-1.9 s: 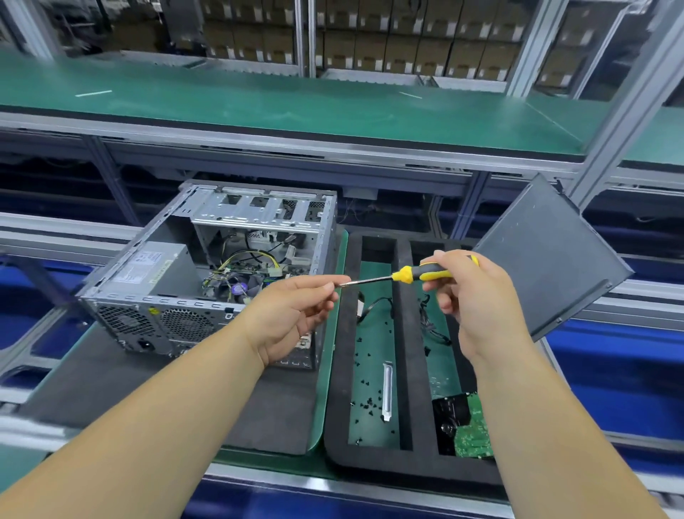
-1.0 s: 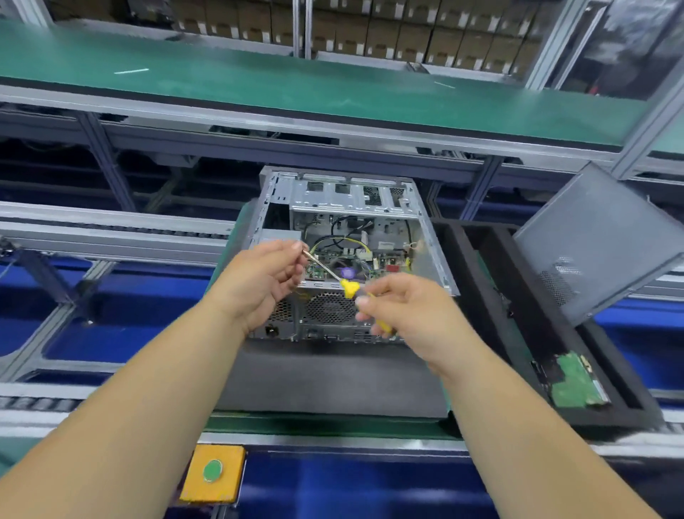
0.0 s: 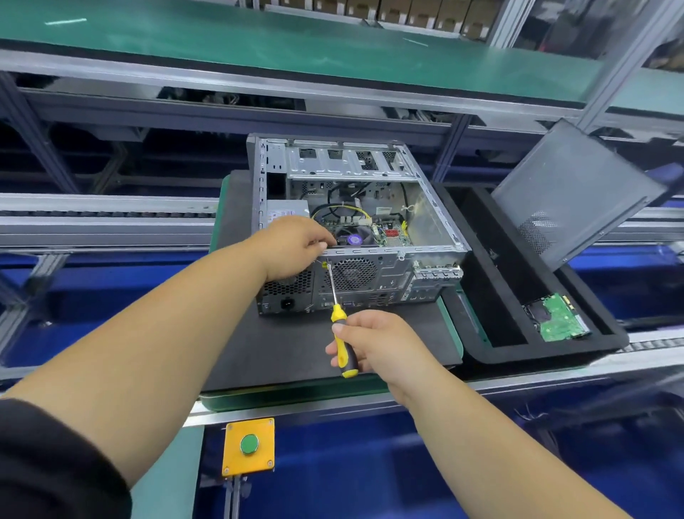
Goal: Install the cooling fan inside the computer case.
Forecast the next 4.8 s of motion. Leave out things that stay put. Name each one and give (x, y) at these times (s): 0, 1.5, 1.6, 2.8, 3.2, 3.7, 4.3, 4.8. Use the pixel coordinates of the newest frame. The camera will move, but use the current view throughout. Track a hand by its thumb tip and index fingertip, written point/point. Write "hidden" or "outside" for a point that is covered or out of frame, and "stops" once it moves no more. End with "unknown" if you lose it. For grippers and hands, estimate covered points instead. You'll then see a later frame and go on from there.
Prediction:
right hand: (335, 325)/(331, 331) (334, 306)/(328, 323) (348, 309)/(323, 327) (349, 304)/(323, 325) (343, 303)/(323, 328) (343, 302)/(330, 325) (340, 303)/(317, 325) (337, 302)/(328, 326)

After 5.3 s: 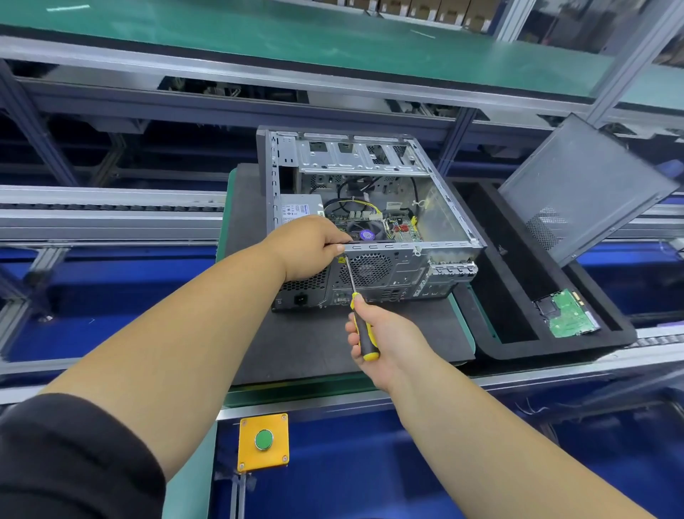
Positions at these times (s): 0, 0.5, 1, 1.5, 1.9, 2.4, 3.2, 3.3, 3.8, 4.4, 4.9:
yellow and black screwdriver: (358, 307) (360, 306) (357, 304) (355, 305) (359, 306) (358, 304) (354, 303) (355, 304) (357, 303) (356, 304) (386, 293)
right hand: (350, 297)/(344, 317) (350, 297)/(346, 316) (348, 295)/(341, 316) (355, 298)/(339, 319) (347, 300)/(345, 315) (355, 296)/(340, 316) (346, 291)/(338, 314) (345, 294)/(339, 315) (356, 289)/(329, 314) (359, 290)/(337, 312) (390, 281)/(367, 300)

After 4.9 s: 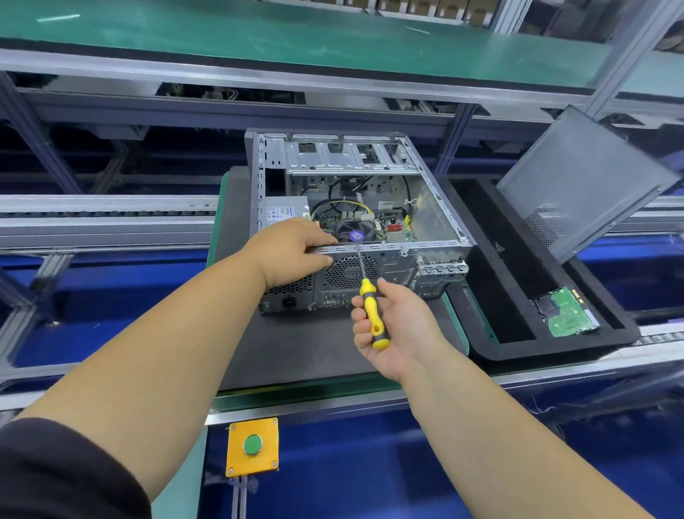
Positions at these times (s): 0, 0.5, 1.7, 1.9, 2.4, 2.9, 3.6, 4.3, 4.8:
yellow and black screwdriver: (369, 295) (431, 274) (535, 288) (524, 289) (512, 301) (504, 313) (539, 275) (560, 265) (560, 260)
small screw: hidden hidden hidden hidden (517, 335) (515, 334) (535, 294) (537, 287) (540, 280)
left hand: (328, 255)/(336, 238) (336, 257)/(337, 237) (481, 301)/(484, 297) (480, 293)/(481, 288) (462, 294)/(467, 292) (465, 294)/(467, 295) (476, 294)/(481, 291) (510, 297)/(513, 292) (506, 281)/(513, 283)
right hand: (374, 283)/(349, 303) (433, 288)/(404, 281) (538, 271)/(537, 277) (524, 271)/(525, 278) (507, 286)/(511, 291) (494, 302)/(497, 304) (541, 258)/(543, 263) (572, 246)/(568, 250) (577, 242)/(569, 245)

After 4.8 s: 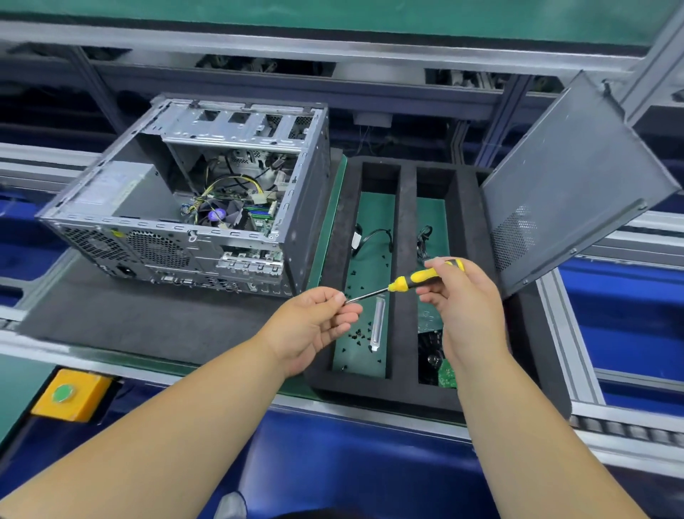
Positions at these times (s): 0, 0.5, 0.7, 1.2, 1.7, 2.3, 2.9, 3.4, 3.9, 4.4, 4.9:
yellow and black screwdriver: (406, 282) (284, 297) (223, 318) (177, 328) (169, 323) (177, 324) (177, 322) (172, 321) (172, 322) (182, 321) (184, 319)
small screw: (346, 302) (229, 303) (178, 292) (167, 281) (168, 274) (173, 273) (166, 271) (162, 271) (163, 271) (174, 272) (174, 271)
left hand: (342, 296)/(346, 300) (241, 290)/(245, 296) (196, 283)/(202, 288) (196, 277)/(198, 281) (199, 276)/(206, 278) (199, 276)/(205, 282) (189, 278)/(196, 294) (158, 195)/(164, 204) (178, 245)/(207, 220) (194, 245)/(212, 218) (197, 245)/(213, 217)
right hand: (434, 262)/(426, 266) (304, 287)/(304, 293) (235, 325)/(239, 322) (171, 340)/(180, 334) (163, 333)/(171, 330) (179, 329)/(163, 329) (168, 322)/(163, 333) (162, 318)/(157, 332) (165, 314)/(157, 331) (186, 315)/(159, 333) (191, 321)/(158, 330)

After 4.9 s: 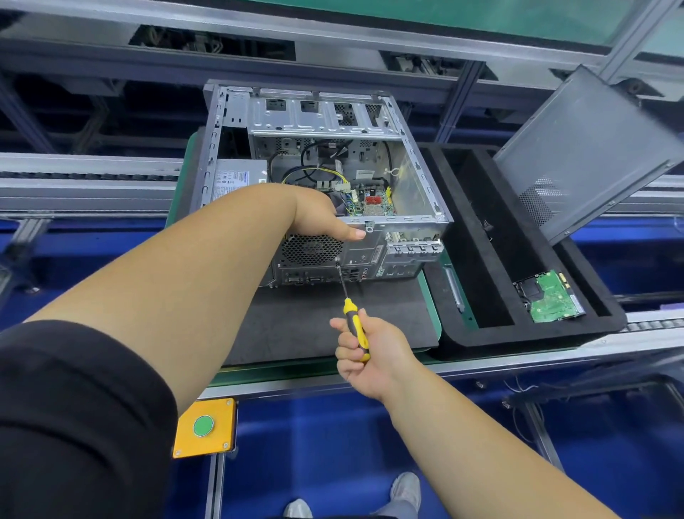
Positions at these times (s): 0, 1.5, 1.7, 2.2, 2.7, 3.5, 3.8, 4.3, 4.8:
right hand: (355, 313)/(327, 328) (346, 304)/(332, 324) (349, 309)/(334, 325) (346, 311)/(334, 325) (353, 310)/(336, 326) (355, 303)/(338, 324) (344, 291)/(336, 317) (357, 300)/(332, 319) (357, 299)/(337, 318)

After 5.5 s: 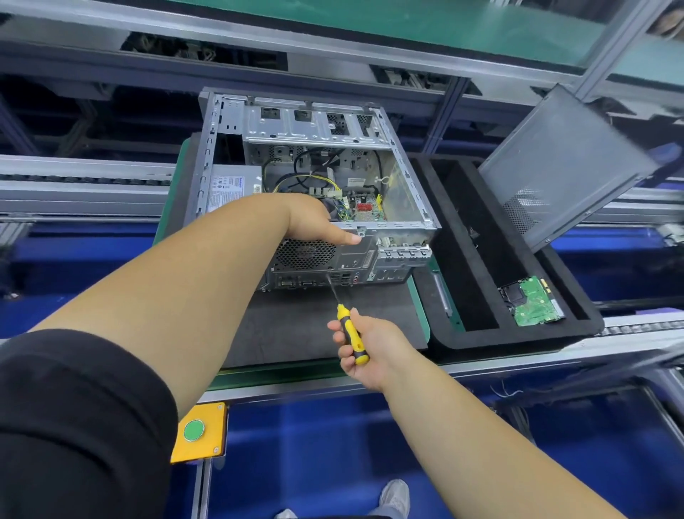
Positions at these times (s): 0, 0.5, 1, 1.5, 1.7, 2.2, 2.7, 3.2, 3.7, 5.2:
yellow and black screwdriver: (344, 316) (377, 280) (446, 222) (519, 188) (506, 193) (448, 228) (435, 237) (452, 231) (521, 172) (527, 143)
small screw: hidden hidden hidden hidden hidden hidden hidden (440, 250) (490, 191) (471, 168)
left hand: (360, 238)/(324, 217) (328, 189)/(325, 193) (415, 167)/(410, 187) (472, 189)/(476, 194) (457, 197)/(459, 199) (455, 210)/(452, 210) (453, 206)/(451, 208) (452, 207)/(448, 209) (463, 195)/(459, 177) (452, 172)/(455, 173)
right hand: (351, 314)/(327, 331) (386, 282)/(354, 295) (459, 226)/(440, 224) (530, 178)/(530, 183) (519, 183)/(522, 189) (448, 222)/(450, 225) (434, 232)/(436, 232) (452, 222)/(457, 229) (530, 155)/(529, 162) (546, 124)/(544, 141)

